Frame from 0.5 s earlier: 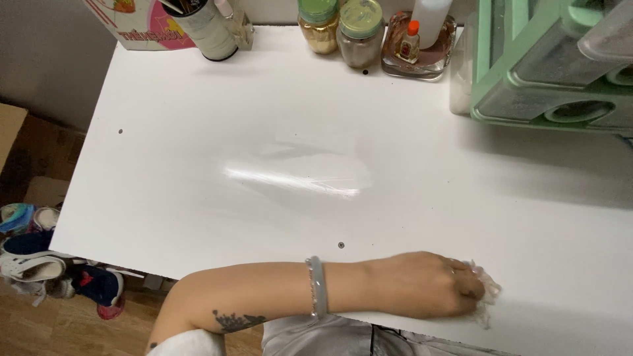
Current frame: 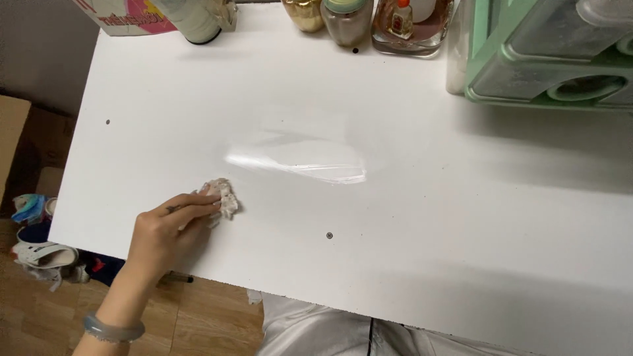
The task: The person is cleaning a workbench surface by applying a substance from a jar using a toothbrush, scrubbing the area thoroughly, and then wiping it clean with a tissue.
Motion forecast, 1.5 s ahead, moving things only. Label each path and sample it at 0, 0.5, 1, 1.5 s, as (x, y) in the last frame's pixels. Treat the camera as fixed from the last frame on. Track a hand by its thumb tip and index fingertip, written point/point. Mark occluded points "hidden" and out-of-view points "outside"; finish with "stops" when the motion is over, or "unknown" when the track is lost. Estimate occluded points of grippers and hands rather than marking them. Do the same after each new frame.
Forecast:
crumpled white tissue: (221, 199) (412, 308) (588, 311) (413, 133)
left hand: (216, 221)/(225, 211) (395, 325)/(401, 322) (556, 304)/(560, 313) (399, 145)/(411, 143)

